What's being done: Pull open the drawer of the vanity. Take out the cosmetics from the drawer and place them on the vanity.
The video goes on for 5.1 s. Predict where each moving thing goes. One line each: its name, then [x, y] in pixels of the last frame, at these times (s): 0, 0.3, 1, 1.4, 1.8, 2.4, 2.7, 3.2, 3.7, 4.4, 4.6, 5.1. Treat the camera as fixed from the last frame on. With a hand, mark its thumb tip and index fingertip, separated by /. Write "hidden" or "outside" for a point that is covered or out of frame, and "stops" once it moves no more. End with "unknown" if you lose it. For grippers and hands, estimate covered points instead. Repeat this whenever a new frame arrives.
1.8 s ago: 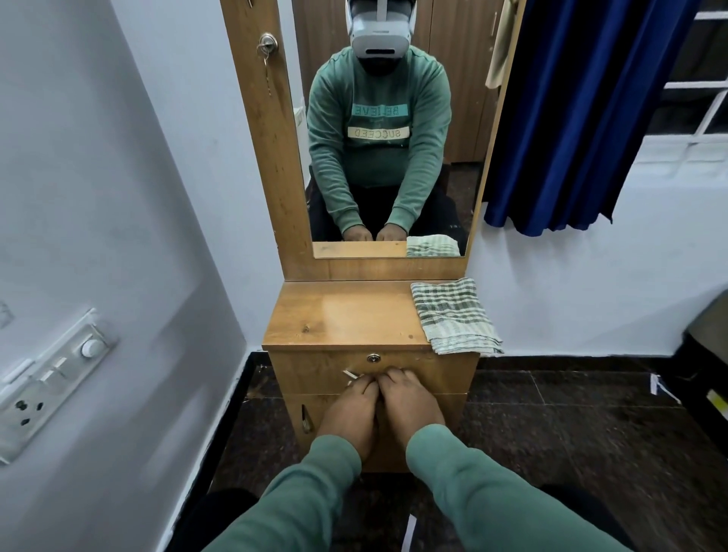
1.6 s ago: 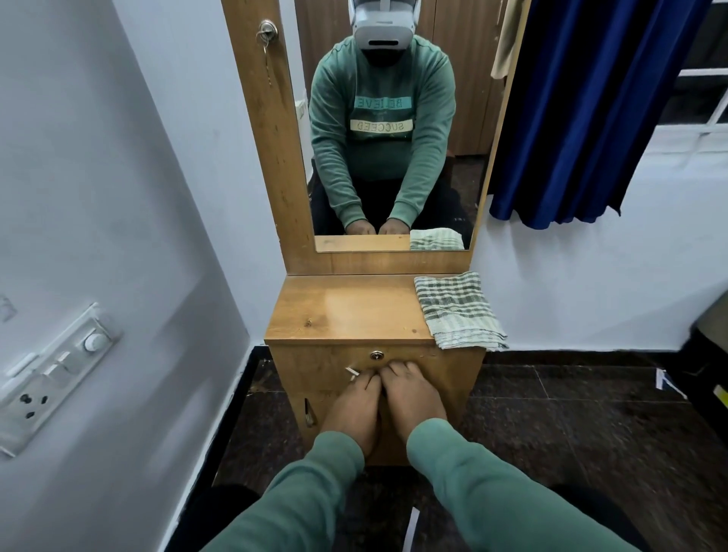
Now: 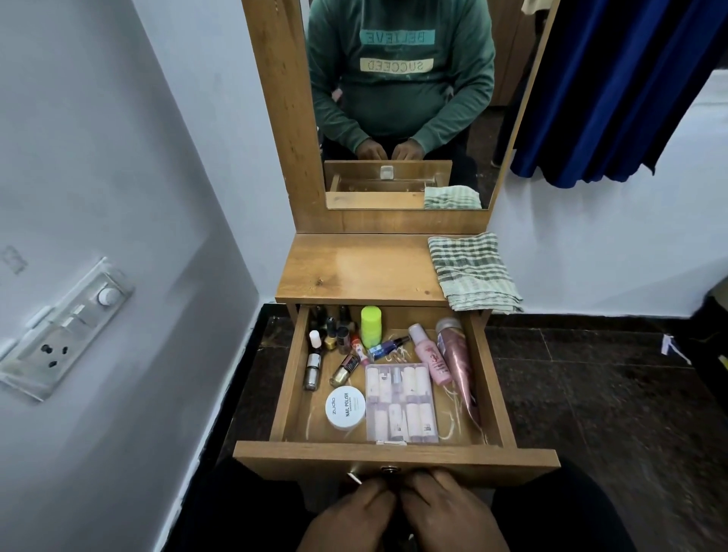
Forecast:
green nail polish bottle: [314, 320] [314, 320] [314, 320] hidden hidden hidden [301, 270] [298, 230] stops
yellow nail polish bottle: [323, 320] [323, 320] [323, 320] hidden hidden hidden [313, 284] [319, 232] [318, 229] stops

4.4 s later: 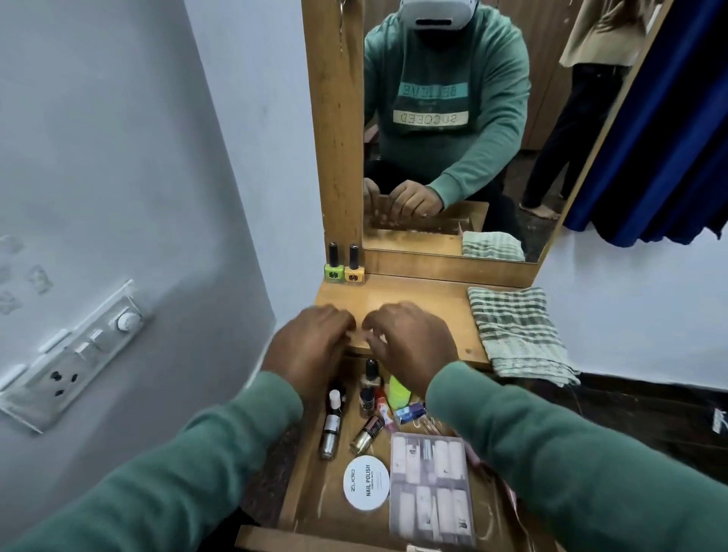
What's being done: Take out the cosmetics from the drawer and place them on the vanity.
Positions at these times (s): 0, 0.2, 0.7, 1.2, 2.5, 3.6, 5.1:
dark nail polish bottle with white label: [337, 389] [337, 387] [339, 381] [341, 374] [331, 280] stops
beige nail polish bottle: [371, 377] [369, 376] [365, 373] [360, 369] [351, 282] stops
dark nail polish bottle with white cap: [334, 404] [334, 404] [334, 404] [334, 404] [334, 404] hidden [330, 288]
brown nail polish bottle with black cap: [367, 401] [367, 401] [367, 401] [367, 401] [367, 401] hidden [350, 291]
left hand: [345, 334]/[349, 332] [342, 390]/[356, 376] [333, 390]/[348, 382] [330, 362]/[349, 350] [324, 257]/[338, 260] [335, 396]/[343, 397] [316, 267]/[332, 267]
right hand: [367, 329]/[364, 326] [377, 371]/[371, 370] [378, 381]/[372, 372] [363, 350]/[362, 349] [349, 257]/[352, 254] [372, 400]/[362, 401] [351, 286]/[346, 278]

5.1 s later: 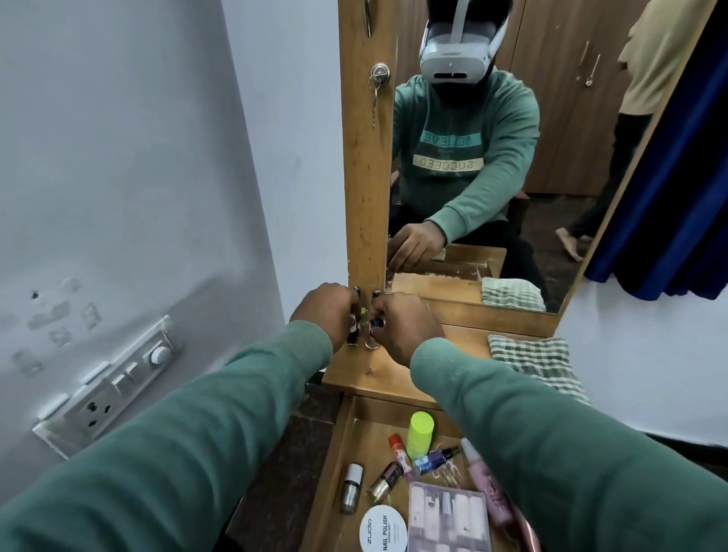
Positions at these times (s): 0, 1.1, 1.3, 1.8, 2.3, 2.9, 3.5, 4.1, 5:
silver nail polish bottle: [351, 488] [351, 488] [353, 483] [355, 470] [358, 455] [354, 379] [337, 348] [340, 343] [351, 339]
gold-capped nail polish bottle: [386, 483] [386, 483] [386, 483] [380, 488] [387, 447] [387, 380] [374, 362] [375, 343] [368, 342]
left hand: [340, 311]/[356, 311] [371, 416]/[366, 415] [359, 486]/[367, 450] [346, 492]/[354, 460] [366, 461]/[372, 425] [365, 397]/[359, 359] [344, 354]/[337, 347] [357, 354]/[346, 349] [358, 353]/[350, 347]
right hand: [373, 330]/[369, 322] [385, 429]/[379, 428] [402, 469]/[389, 466] [407, 473]/[397, 470] [381, 453]/[376, 437] [378, 392]/[381, 377] [365, 369]/[380, 362] [374, 360]/[378, 331] [365, 363]/[382, 336]

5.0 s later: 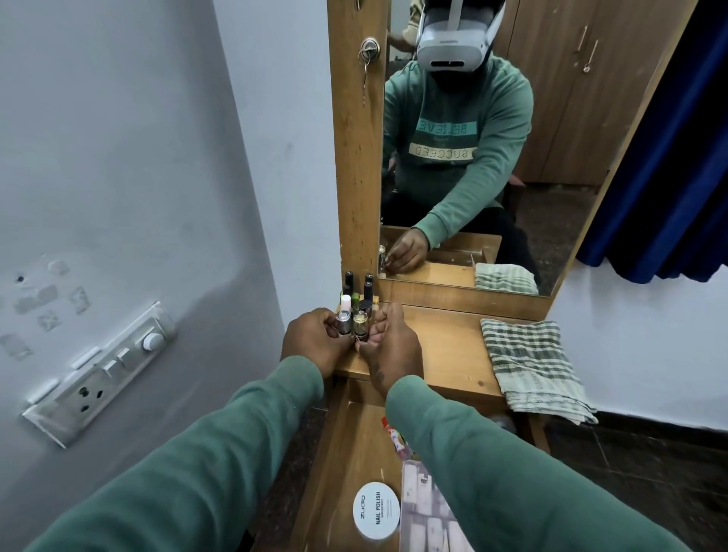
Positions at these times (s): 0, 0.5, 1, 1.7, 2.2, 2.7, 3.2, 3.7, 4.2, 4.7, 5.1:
round white jar: [377, 510] [377, 510] [377, 510] [378, 482] [361, 358] stops
neon green bottle: [417, 433] [417, 433] [417, 433] [417, 433] [417, 433] [417, 433] [417, 433] [419, 419] [443, 417] [451, 351] [443, 306]
pink lip balm with red cap: [395, 437] [395, 437] [395, 437] [395, 437] [395, 437] [395, 437] [395, 436] [395, 435] [395, 434] [402, 364] [409, 304]
left hand: [351, 337]/[343, 331] [355, 351]/[334, 319] [383, 517]/[376, 470] [387, 517]/[378, 460] [352, 379]/[346, 348] [353, 381]/[340, 356] [403, 438]/[398, 435] [401, 425]/[386, 412] [400, 428]/[378, 408] [401, 372]/[398, 351] [403, 285]/[415, 275]
right hand: [358, 347]/[374, 320] [372, 366]/[387, 340] [389, 495]/[386, 478] [379, 513]/[380, 461] [354, 380]/[368, 352] [368, 382]/[375, 351] [432, 413]/[430, 402] [400, 416]/[415, 401] [424, 407]/[444, 392] [437, 339]/[459, 328] [430, 301]/[453, 282]

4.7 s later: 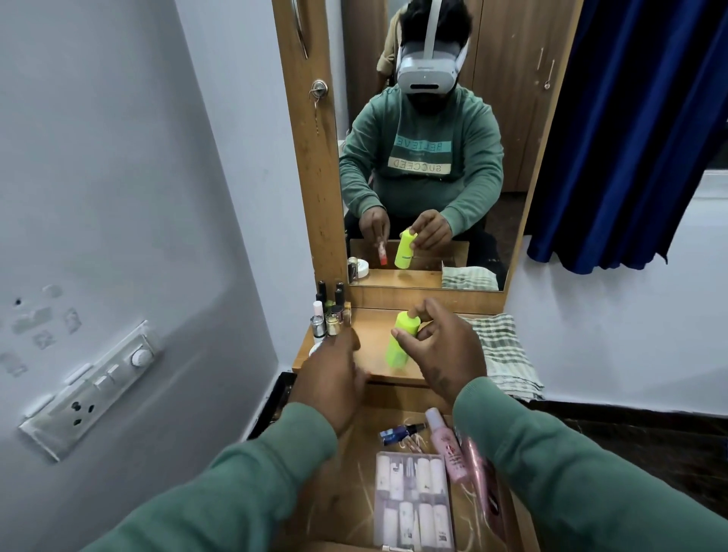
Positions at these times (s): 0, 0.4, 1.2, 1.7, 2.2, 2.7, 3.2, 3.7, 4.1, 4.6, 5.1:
neon green bottle: [402, 339] [399, 304] [388, 301] stops
pink lip balm with red cap: [371, 359] [372, 306] [372, 304] [370, 298] stops
small blue spray bottle: [399, 434] [399, 434] [399, 434] [399, 434] [392, 425] [384, 416] [372, 303] [374, 318] stops
left hand: [364, 363]/[360, 345] [367, 289]/[375, 278] [369, 289]/[369, 277] [398, 401]/[397, 390] [393, 436]/[393, 428] [373, 419]/[380, 424] [372, 316]/[374, 300] [364, 306]/[368, 301] [366, 310]/[375, 283] [389, 423]/[396, 430] [386, 419]/[389, 409]
right hand: [394, 332]/[413, 321] [391, 301]/[409, 282] [385, 304]/[407, 282] [405, 391]/[410, 392] [420, 429]/[408, 430] [398, 417]/[389, 396] [374, 318]/[376, 308] [376, 316]/[373, 311] [383, 336]/[386, 335] [414, 421]/[411, 423] [392, 407]/[390, 401]

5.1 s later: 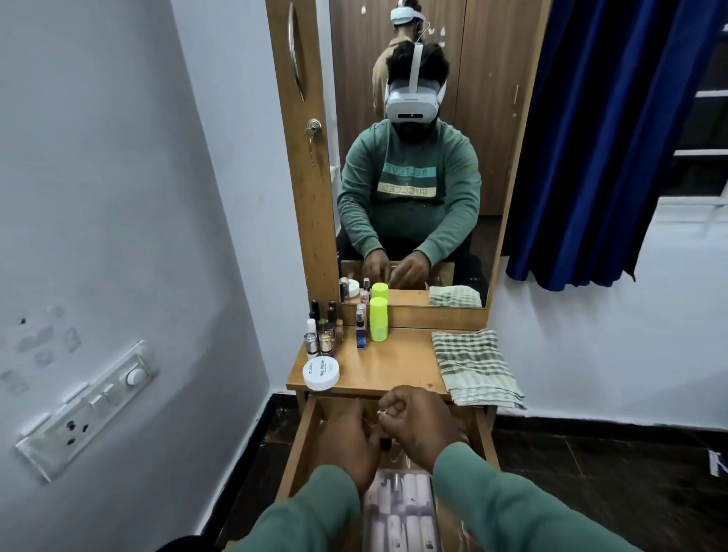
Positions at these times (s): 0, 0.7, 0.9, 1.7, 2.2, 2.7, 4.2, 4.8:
tiny clear bottle with black cap: [381, 415] [376, 330] [379, 327] [377, 330] [368, 328] stops
clear plastic box of artificial nails: [402, 516] [402, 516] [402, 516] [402, 516] [402, 516] [402, 516] [385, 484] [400, 362]
left hand: [377, 430]/[380, 420] [376, 339]/[376, 319] [368, 332]/[365, 310] [373, 362]/[377, 347] [367, 358]/[366, 342] [368, 366]/[373, 348] [361, 480]/[357, 474] [399, 371]/[377, 344]
right hand: [382, 417]/[381, 412] [374, 350]/[380, 346] [374, 340]/[380, 341] [371, 353]/[383, 322] [361, 349]/[373, 325] [373, 356]/[385, 324] [409, 488]/[408, 473] [415, 369]/[422, 363]

